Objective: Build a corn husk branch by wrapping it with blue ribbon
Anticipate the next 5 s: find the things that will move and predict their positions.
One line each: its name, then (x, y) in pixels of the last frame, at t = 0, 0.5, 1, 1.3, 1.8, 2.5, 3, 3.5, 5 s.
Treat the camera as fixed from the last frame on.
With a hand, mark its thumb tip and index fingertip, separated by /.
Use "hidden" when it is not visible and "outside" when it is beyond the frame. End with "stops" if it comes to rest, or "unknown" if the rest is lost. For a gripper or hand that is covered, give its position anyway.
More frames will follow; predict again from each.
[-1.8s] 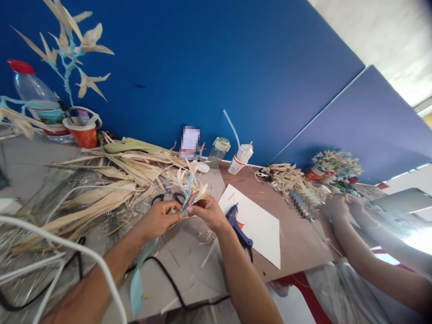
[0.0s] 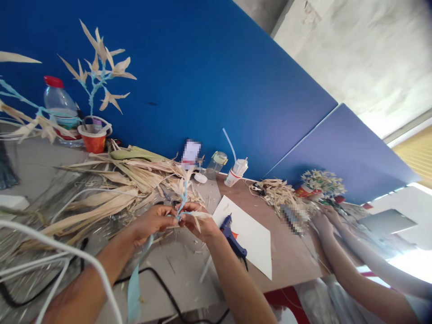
corn husk flower branch with blue-wrapped stem: (184, 198) (189, 199) (191, 199) (191, 198) (196, 195) (179, 192) (170, 192) (173, 195) (169, 193)
light blue ribbon: (138, 268) (140, 264) (145, 262) (148, 264) (157, 248) (159, 248) (171, 249) (168, 248) (176, 252)
left hand: (179, 221)/(178, 221) (182, 221)/(178, 222) (186, 219)/(180, 219) (185, 222)/(178, 220) (178, 207)/(176, 198) (185, 210)/(180, 210) (179, 207)/(174, 206) (180, 210)/(177, 211) (178, 209)/(176, 206)
right hand: (180, 216)/(180, 211) (181, 212)/(182, 211) (184, 213)/(185, 212) (183, 211)/(181, 217) (187, 206)/(184, 210) (187, 205)/(183, 205) (175, 214)/(179, 218) (176, 221)/(176, 223) (178, 221)/(182, 223)

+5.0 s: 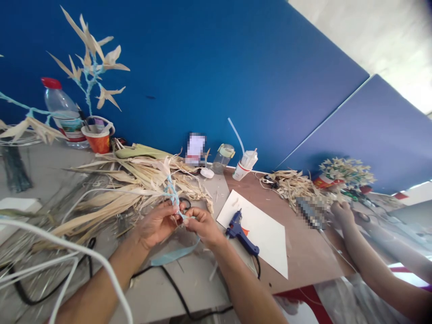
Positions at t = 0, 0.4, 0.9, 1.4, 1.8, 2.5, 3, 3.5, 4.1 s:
corn husk flower branch with blue-wrapped stem: (171, 191) (172, 190) (172, 190) (169, 192) (169, 192) (188, 184) (185, 186) (173, 188) (179, 190)
left hand: (182, 207)/(180, 205) (183, 204)/(178, 200) (185, 199)/(178, 200) (175, 204)/(178, 191) (178, 203)/(178, 197) (187, 205)/(187, 200) (189, 207)/(187, 198) (189, 208)/(186, 206) (186, 209)/(188, 200)
right hand: (183, 220)/(187, 221) (187, 211)/(190, 215) (183, 210)/(187, 215) (180, 216)/(185, 220) (186, 210)/(190, 215) (190, 206)/(193, 212) (187, 210)/(190, 215) stops

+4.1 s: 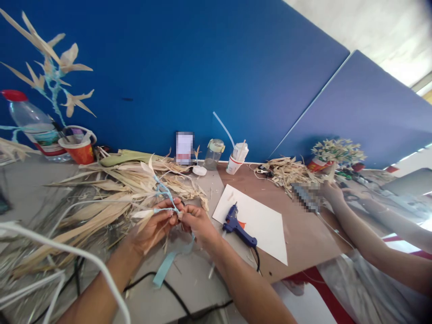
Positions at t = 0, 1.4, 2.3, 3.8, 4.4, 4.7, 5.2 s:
corn husk flower branch with blue-wrapped stem: (166, 193) (157, 195) (156, 196) (162, 200) (168, 197) (173, 193) (167, 199)
light blue ribbon: (171, 257) (172, 259) (171, 260) (181, 263) (179, 259) (172, 256) (170, 254)
left hand: (175, 212)/(177, 202) (170, 204)/(164, 202) (168, 204)/(163, 201) (173, 211)/(175, 206) (175, 213)/(173, 203) (175, 205)/(173, 209) (177, 206)/(175, 204)

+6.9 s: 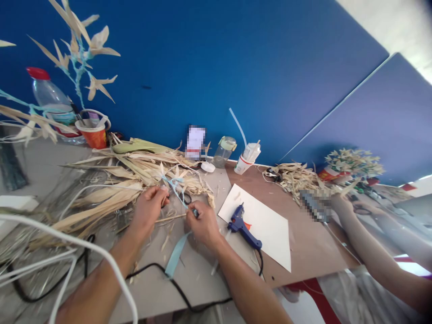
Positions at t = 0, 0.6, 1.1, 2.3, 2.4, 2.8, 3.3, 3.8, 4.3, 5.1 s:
corn husk flower branch with blue-wrapped stem: (175, 189) (171, 191) (171, 188) (170, 189) (173, 186) (180, 184) (177, 185) (183, 183) (183, 185) (173, 187)
light blue ribbon: (179, 248) (179, 247) (178, 251) (177, 253) (177, 253) (179, 252) (181, 252) (183, 252) (190, 257) (189, 260)
left hand: (169, 186)/(167, 192) (174, 192)/(168, 183) (173, 193)/(163, 184) (164, 189)/(157, 189) (165, 187)/(162, 184) (185, 197)/(183, 196) (188, 206)/(189, 199) (189, 203)/(187, 200) (188, 201)/(184, 199) (181, 195)/(175, 194)
right hand: (189, 212)/(187, 215) (187, 215)/(184, 220) (187, 215)/(184, 221) (186, 212)/(186, 216) (187, 211)/(187, 214) (191, 206)/(191, 211) (187, 207)/(191, 212) (190, 204)/(194, 209) (189, 207)/(193, 210) (184, 211)/(190, 215)

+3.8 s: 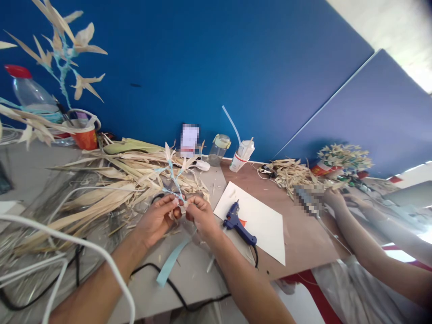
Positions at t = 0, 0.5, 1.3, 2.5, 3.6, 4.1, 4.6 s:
corn husk flower branch with blue-wrapped stem: (175, 183) (176, 185) (165, 187) (167, 187) (175, 192) (176, 191) (179, 190)
light blue ribbon: (177, 252) (184, 256) (183, 259) (184, 249) (189, 253) (191, 253) (194, 247)
left hand: (182, 203)/(180, 200) (181, 200)/(177, 199) (174, 194)/(168, 194) (180, 201)/(179, 197) (184, 204)/(181, 205) (186, 206)/(181, 210) (187, 204)/(181, 214)
right hand: (183, 203)/(188, 209) (183, 207)/(186, 209) (178, 211)/(184, 214) (184, 212)/(182, 217) (184, 204)/(188, 209) (184, 203)/(189, 208) (184, 203)/(185, 203)

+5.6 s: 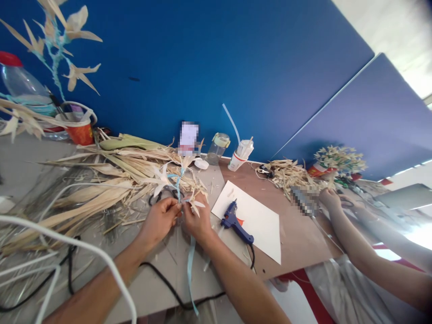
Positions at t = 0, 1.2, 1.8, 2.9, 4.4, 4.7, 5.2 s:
corn husk flower branch with blue-wrapped stem: (179, 190) (185, 187) (181, 186) (182, 188) (187, 191) stops
light blue ribbon: (191, 257) (188, 260) (178, 258) (177, 257) (181, 249) (178, 246) (177, 243)
left hand: (187, 204)/(180, 211) (186, 210)/(179, 217) (183, 205)/(182, 212) (182, 205)/(181, 213) (184, 206)/(181, 208) (181, 204)/(179, 201) (179, 198)/(177, 201)
right hand: (184, 203)/(181, 205) (183, 205)/(183, 208) (190, 195)/(191, 206) (185, 199)/(186, 205) stops

